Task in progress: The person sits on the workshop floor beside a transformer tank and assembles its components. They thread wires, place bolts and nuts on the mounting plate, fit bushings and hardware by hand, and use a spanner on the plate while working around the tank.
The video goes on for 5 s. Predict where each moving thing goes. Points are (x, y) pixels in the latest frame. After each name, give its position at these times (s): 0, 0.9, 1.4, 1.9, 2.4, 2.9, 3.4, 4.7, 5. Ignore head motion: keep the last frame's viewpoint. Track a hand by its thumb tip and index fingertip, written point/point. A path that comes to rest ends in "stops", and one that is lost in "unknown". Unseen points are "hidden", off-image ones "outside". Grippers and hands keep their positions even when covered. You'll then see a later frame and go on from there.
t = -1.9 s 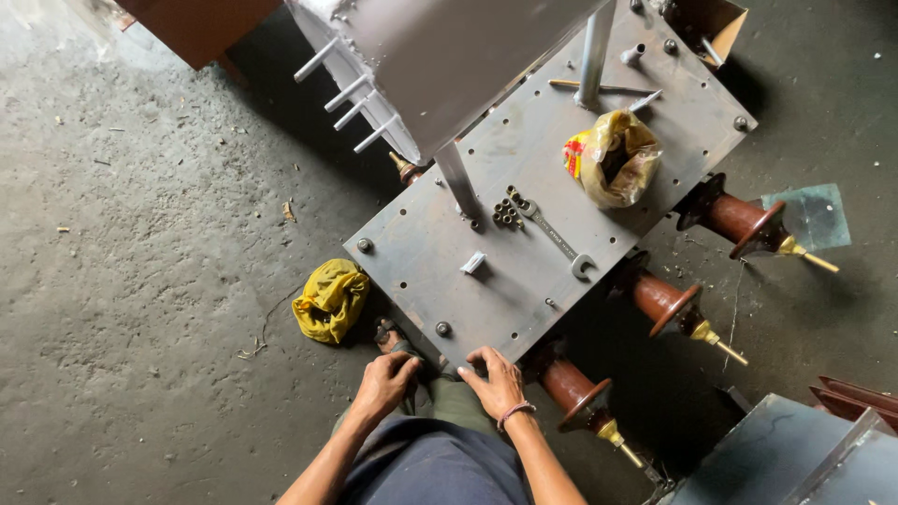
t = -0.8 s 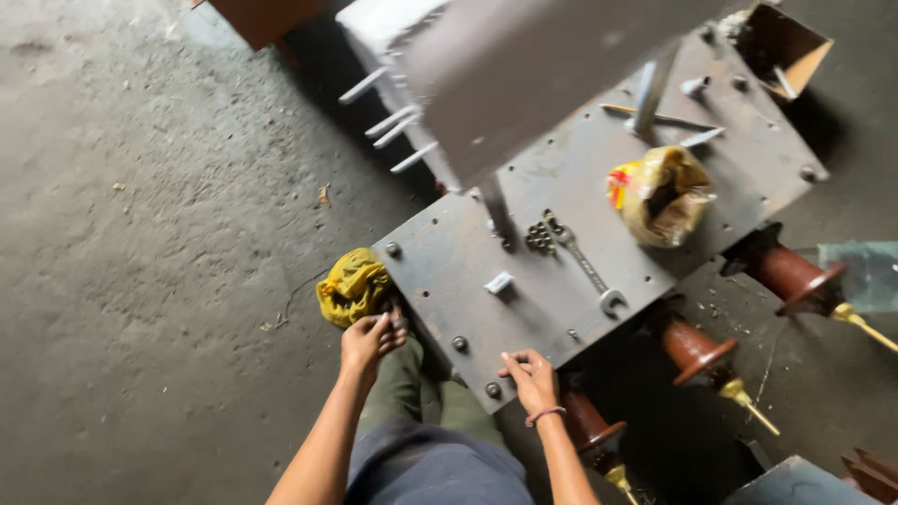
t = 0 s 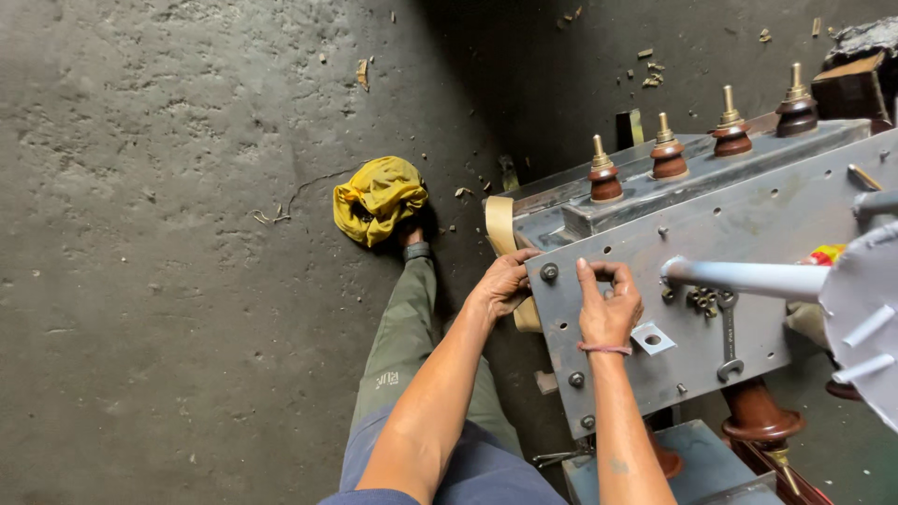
left hand: (547, 259)/(552, 252) (539, 281)/(546, 283) (534, 278)/(538, 286) (517, 284)/(520, 274) (515, 282)/(515, 267) (527, 285)/(534, 284) (524, 263)/(530, 263) (472, 176)/(464, 172) (477, 171)/(474, 162)
right hand: (586, 261)/(594, 270) (526, 230)/(568, 231) (505, 240)/(551, 232) (491, 243)/(539, 232) (492, 241)/(541, 230) (495, 239)/(543, 230) (489, 220)/(535, 214) (659, 351)/(621, 341) (658, 353)/(616, 342)

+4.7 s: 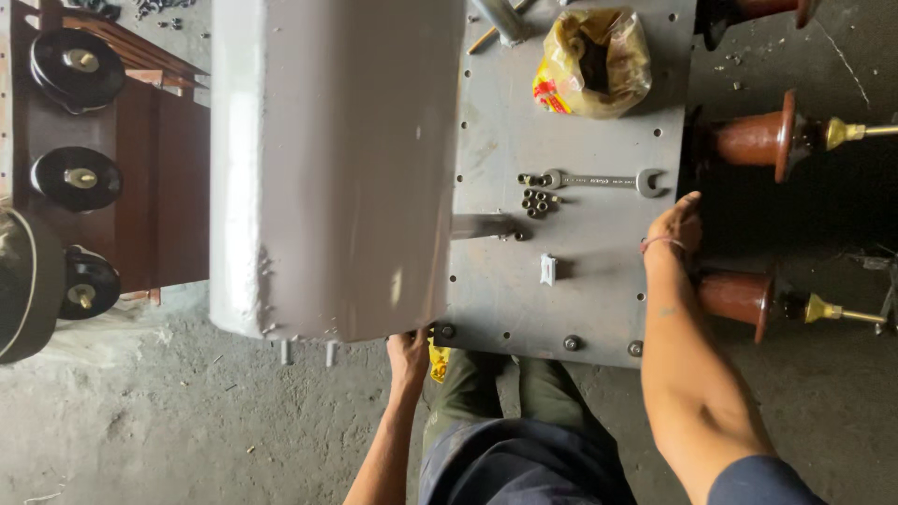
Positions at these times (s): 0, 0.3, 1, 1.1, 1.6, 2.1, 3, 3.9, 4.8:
thin steel bolt: (650, 248) (650, 248) (650, 248) (650, 248) (619, 254) (597, 259) hidden (761, 234) (885, 219)
left hand: (422, 319)/(421, 319) (414, 319)/(411, 315) (423, 316)/(418, 310) (443, 315)/(437, 308) (624, 258)/(619, 251) (568, 242)/(562, 242) (503, 196)/(502, 195) (569, 245)/(563, 239) (615, 221)/(603, 222)
right hand: (690, 191)/(672, 217) (684, 199)/(665, 227) (694, 218)/(681, 233) (693, 227)/(679, 236) (625, 264)/(617, 269) (602, 271)/(590, 276) (623, 275)/(606, 280) (706, 248)/(710, 256) (785, 171)/(767, 158)

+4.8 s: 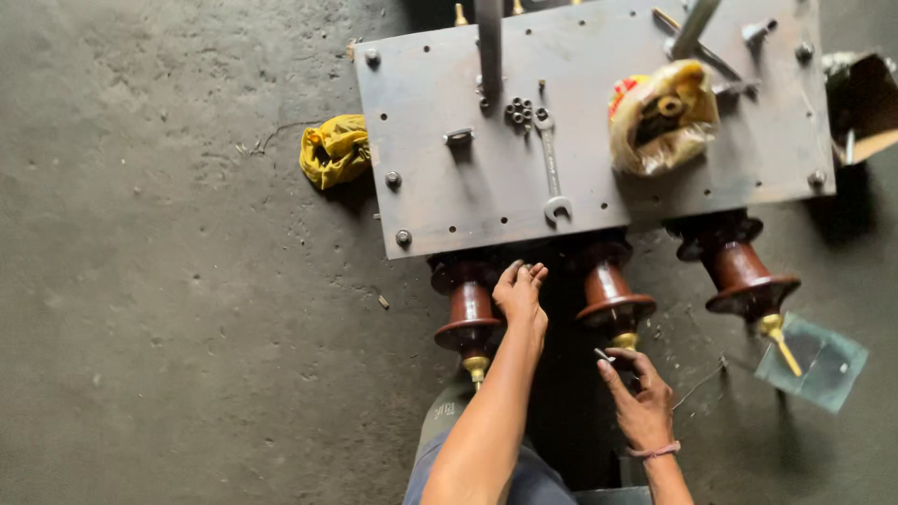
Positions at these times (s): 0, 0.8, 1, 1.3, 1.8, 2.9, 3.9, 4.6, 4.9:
left hand: (526, 260)/(522, 252) (523, 244)/(518, 229) (511, 231)/(506, 219) (515, 218)/(506, 205) (550, 214)/(538, 205) (523, 236)/(518, 217) (529, 227)/(514, 215) (540, 229)/(512, 216) (526, 240)/(519, 225)
right hand: (602, 361)/(609, 348) (510, 232)/(521, 222) (506, 229)/(517, 218) (506, 216)/(515, 195) (473, 166)/(481, 163) (469, 177)/(477, 173) (468, 180)/(477, 176) stops

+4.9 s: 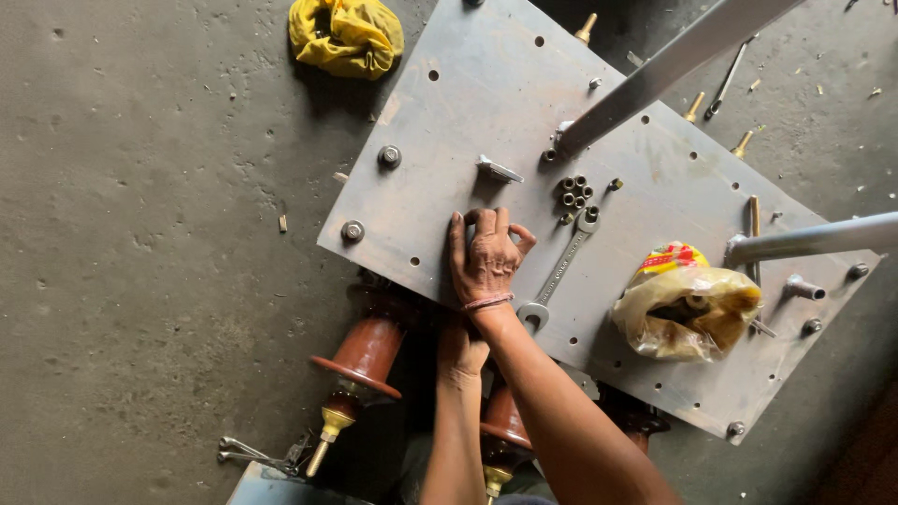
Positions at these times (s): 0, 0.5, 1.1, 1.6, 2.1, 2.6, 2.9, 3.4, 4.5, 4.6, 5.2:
steel hex nut: hidden hidden hidden hidden hidden hidden hidden hidden (583, 364) (569, 360) (550, 329)
left hand: (472, 294)/(475, 272) (473, 305)/(470, 284) (467, 311)/(465, 295) (466, 317)/(466, 304) (469, 313)/(470, 303) (459, 311)/(459, 304) (460, 360)/(473, 367) (596, 377)/(602, 359) (590, 369)/(582, 355) (586, 359)/(578, 349) (568, 329)/(558, 321)
right hand: (457, 217)/(469, 219) (450, 221)/(462, 225) (444, 222)/(456, 225) (444, 222)/(457, 225) (444, 222)/(457, 227) (439, 214)/(453, 218) (579, 334)/(620, 335) (639, 324)/(682, 318) (611, 338)/(611, 343) (607, 336)/(607, 339) (593, 315)/(593, 320)

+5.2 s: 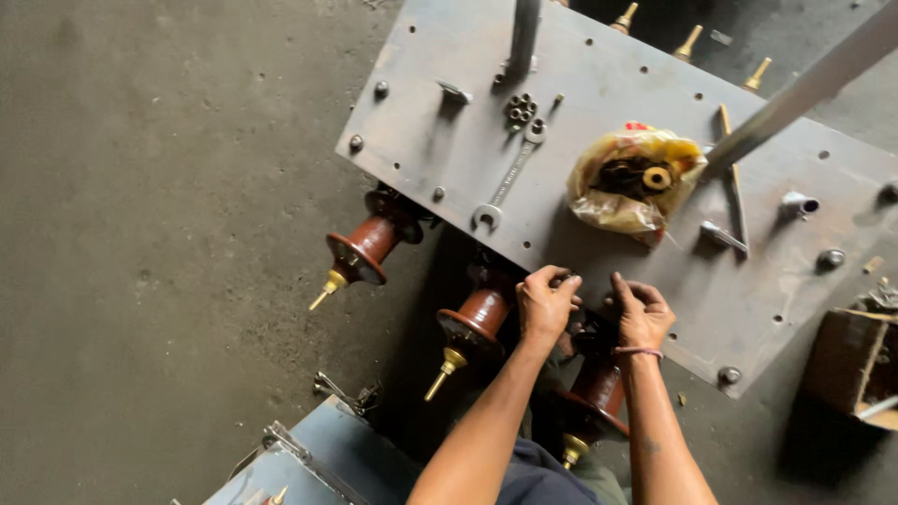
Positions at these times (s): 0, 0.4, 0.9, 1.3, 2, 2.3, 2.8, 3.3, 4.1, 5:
thick steel hex bolt: (610, 299) (579, 259) (538, 205) stops
left hand: (578, 279)/(572, 274) (598, 306)/(598, 292) (451, 230)/(457, 224) (478, 217)/(494, 207) (490, 236)/(491, 230) (490, 236)/(492, 235) (475, 225)/(472, 232) (471, 233)/(481, 225) (475, 226)/(485, 224) (474, 224)/(487, 217)
right hand: (618, 277)/(621, 284) (612, 285)/(607, 292) (543, 211)/(549, 212) (534, 235)/(548, 230) (463, 235)/(467, 221) (460, 233)/(457, 219) (460, 234)/(449, 216) (483, 225)/(480, 226) (475, 236)/(482, 229) (478, 240)/(470, 221)

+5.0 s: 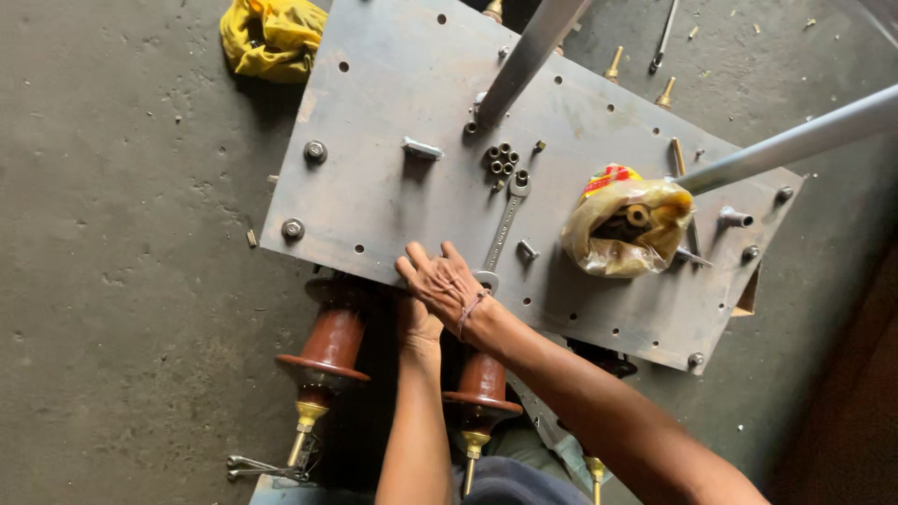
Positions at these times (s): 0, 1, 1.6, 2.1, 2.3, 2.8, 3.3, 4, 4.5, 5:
thin steel bolt: hidden hidden hidden hidden hidden (461, 252) hidden hidden (501, 256) (528, 330)
thick steel hex bolt: (528, 250) (528, 250) (528, 250) (528, 250) (528, 250) (528, 250) (528, 250) (528, 250) (528, 250) (552, 244)
flat steel washer: hidden hidden hidden hidden (603, 226) (426, 258) (446, 260) hidden hidden hidden
steel hex nut: hidden hidden hidden hidden hidden (410, 279) (424, 272) (444, 260) (441, 260) hidden
left hand: (409, 258)/(419, 248) (410, 260)/(421, 250) (505, 279)/(504, 273) (567, 225)/(569, 226) (592, 235)/(583, 232) (423, 260)/(422, 266) (418, 267)/(426, 281) (446, 268)/(432, 250) (449, 261)/(433, 255) (565, 243)/(551, 238)
right hand: (430, 283)/(418, 265) (436, 291)/(418, 266) (393, 271)/(392, 262) (386, 273)/(412, 268) (392, 264)/(419, 263) (458, 250)/(478, 247) (449, 259)/(472, 252) (458, 265)/(475, 251) (498, 265)/(515, 261) (531, 335)/(536, 333)

